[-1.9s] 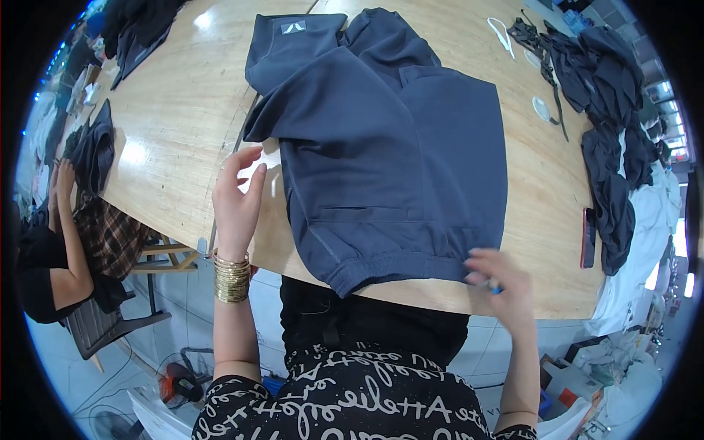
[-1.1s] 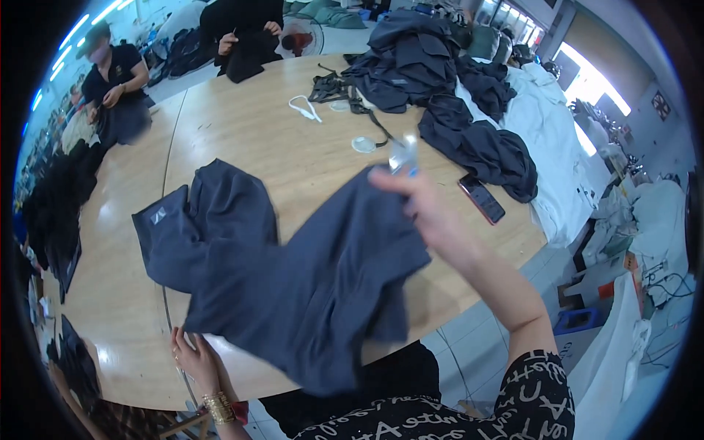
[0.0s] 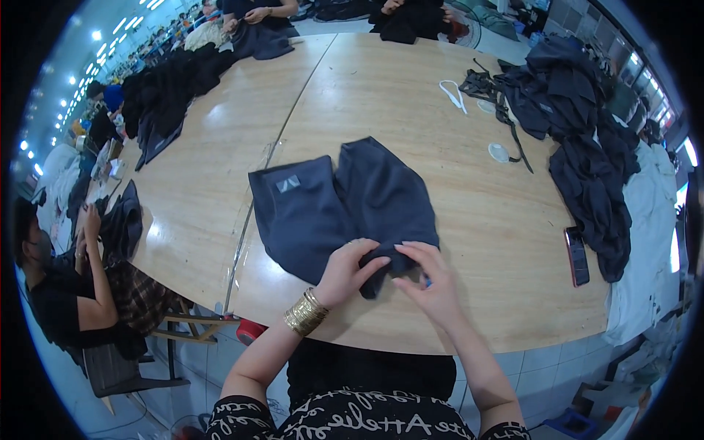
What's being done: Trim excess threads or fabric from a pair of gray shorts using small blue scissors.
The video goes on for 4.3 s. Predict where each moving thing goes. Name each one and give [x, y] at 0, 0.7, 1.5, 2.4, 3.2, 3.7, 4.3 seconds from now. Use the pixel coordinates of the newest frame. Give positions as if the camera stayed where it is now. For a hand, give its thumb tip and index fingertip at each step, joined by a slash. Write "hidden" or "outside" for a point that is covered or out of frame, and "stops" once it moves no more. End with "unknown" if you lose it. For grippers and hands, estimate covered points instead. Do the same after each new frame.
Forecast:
gray shorts with logo: [343, 214] [386, 209] [414, 129] [359, 220] [351, 224] [352, 229] [372, 227]
small blue scissors: [425, 280] [518, 142] hidden [383, 316] [404, 323] [406, 286] [429, 286]
left hand: [384, 259]/[377, 252] [278, 176]/[302, 159] [254, 42]/[264, 34] [323, 294]/[334, 269] [357, 281]/[361, 292] [367, 291]/[366, 283] [382, 290]/[379, 289]
right hand: [401, 272]/[402, 250] [529, 158]/[516, 139] [568, 41]/[545, 13] [391, 310]/[377, 292] [398, 315]/[388, 299] [384, 284]/[390, 272] [400, 283]/[408, 272]

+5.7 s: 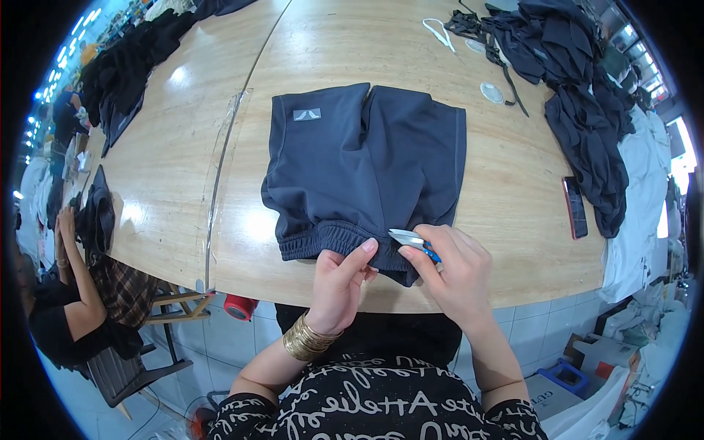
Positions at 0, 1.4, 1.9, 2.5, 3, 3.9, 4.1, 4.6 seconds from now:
gray shorts with logo: [365, 178] [365, 181] [365, 197] [365, 197] [365, 197] [365, 197] [376, 189] [374, 216]
small blue scissors: [416, 243] [406, 246] [436, 219] [436, 264] [423, 252] [423, 110] [410, 114] [452, 205]
left hand: [369, 242]/[376, 246] [368, 246]/[373, 249] [339, 232]/[349, 216] [252, 214]/[251, 201] [234, 224]/[232, 211] [366, 105]/[370, 96] [389, 116]/[386, 111] [345, 172]/[343, 145]
right hand: [402, 249]/[419, 236] [396, 250]/[413, 237] [417, 216]/[432, 197] [426, 259]/[421, 237] [415, 244]/[407, 227] [412, 115]/[418, 108] [401, 124]/[413, 121] [446, 194]/[442, 177]

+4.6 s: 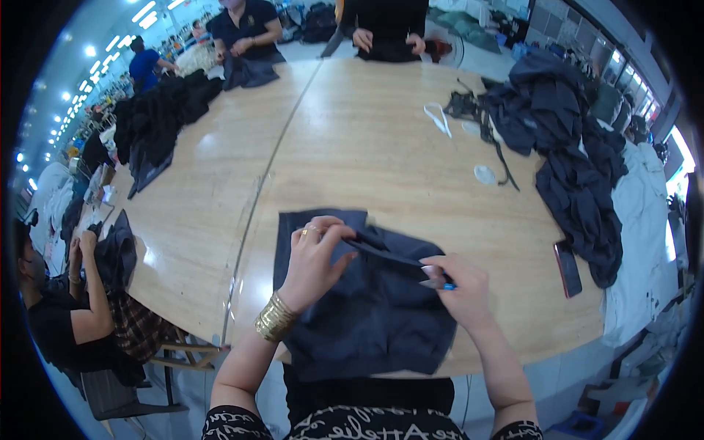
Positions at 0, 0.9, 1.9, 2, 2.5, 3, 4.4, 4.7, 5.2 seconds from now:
small blue scissors: [440, 284] [431, 323] [418, 318] [418, 317] [414, 315] [418, 320] [415, 315] [415, 316] [426, 316]
left hand: [350, 256]/[349, 235] [378, 304]/[385, 303] [390, 311]/[394, 312] [389, 312]/[394, 309] [390, 312]/[396, 309] [385, 311]/[391, 307] [391, 312]/[396, 305] [390, 312]/[395, 305] [384, 306]/[391, 305]
right hand: [436, 275]/[431, 261] [410, 330]/[417, 311] [409, 322]/[422, 313] [410, 321]/[422, 312] [409, 319]/[420, 311] [408, 320]/[416, 315] [404, 316]/[413, 310] [405, 317]/[413, 310] [415, 315]/[423, 310]

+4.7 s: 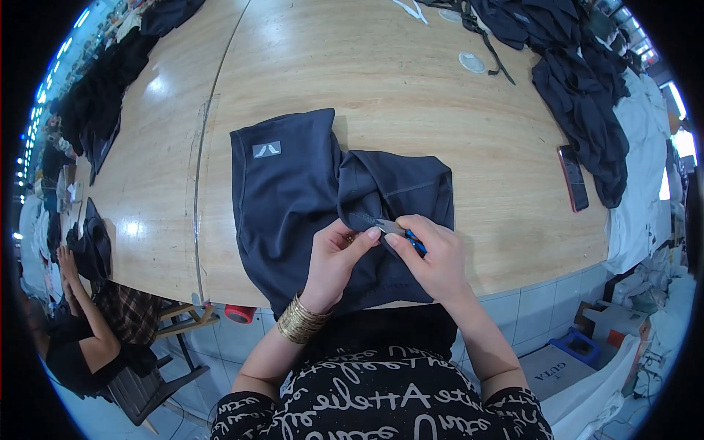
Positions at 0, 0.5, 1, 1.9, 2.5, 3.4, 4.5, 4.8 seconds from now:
gray shorts with logo: [338, 209] [337, 209] [336, 209] [337, 209] [342, 217] [374, 213] [357, 217] [355, 222]
small blue scissors: [404, 234] [418, 234] [407, 238] [406, 236] [407, 231] [558, 192] [356, 272] [380, 264]
left hand: [373, 232]/[379, 222] [364, 225]/[373, 223] [362, 227]/[371, 223] [367, 229]/[369, 221] [325, 180]/[331, 152] [312, 156]/[315, 149] [319, 233]/[308, 216] [303, 228]/[309, 208]
right hand: [392, 237]/[401, 227] [405, 234]/[413, 226] [397, 242]/[410, 227] [396, 239]/[408, 229] [387, 232]/[404, 211] [541, 180]/[538, 176] [362, 255]/[348, 249] [380, 256]/[370, 247]

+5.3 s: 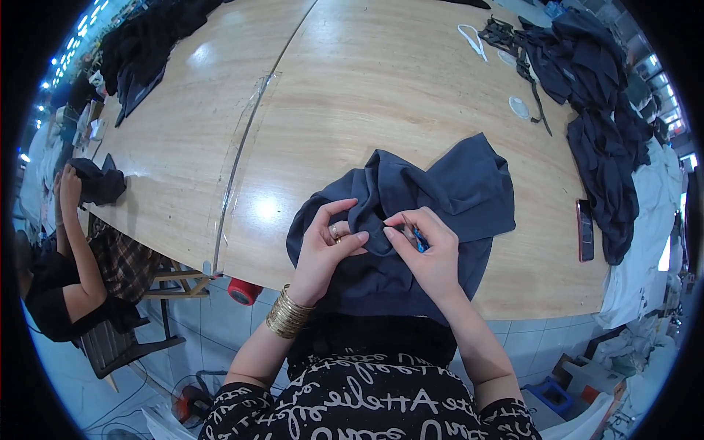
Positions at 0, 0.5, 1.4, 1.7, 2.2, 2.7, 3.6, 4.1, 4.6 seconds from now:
gray shorts with logo: [401, 222] [403, 224] [402, 222] [404, 221] [405, 223] [402, 226] [421, 238] stops
small blue scissors: [416, 236] [413, 247] [399, 252] [398, 250] [401, 251] [459, 235] [486, 213] [491, 223] [486, 216]
left hand: [362, 231]/[355, 201] [368, 252]/[356, 199] [369, 250]/[344, 187] [371, 247]/[343, 186] [372, 247]/[341, 187] [354, 251]/[349, 210] [414, 205]/[413, 200] [419, 217]/[416, 226] [414, 216]/[412, 214]
right hand: [391, 232]/[397, 222] [401, 247]/[400, 227] [388, 256]/[403, 243] [387, 254]/[400, 244] [388, 252]/[400, 245] [433, 223]/[445, 214] [456, 218]/[453, 212] [465, 221]/[461, 221] [465, 222]/[466, 205]

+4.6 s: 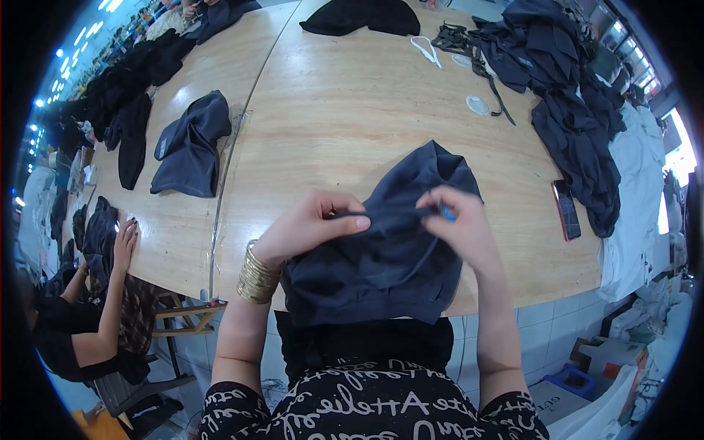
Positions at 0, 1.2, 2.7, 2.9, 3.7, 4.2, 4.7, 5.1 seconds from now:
gray shorts with logo: [385, 242] [358, 171] [349, 179] stops
small blue scissors: [445, 212] [425, 224] [411, 251] [411, 252] [421, 250] [426, 252] [414, 251] [414, 251]
left hand: [370, 222]/[371, 221] [378, 238]/[392, 238] [376, 245]/[383, 233] [377, 245]/[384, 233] [377, 246]/[382, 232] [373, 243]/[381, 232] [368, 236]/[381, 231] [370, 238]/[382, 233]
right hand: [426, 221]/[424, 205] [403, 225]/[400, 212] [393, 256]/[412, 242] [395, 258]/[412, 243] [402, 253]/[416, 245] [390, 251]/[412, 229] [399, 255]/[417, 243] [398, 256]/[415, 244]

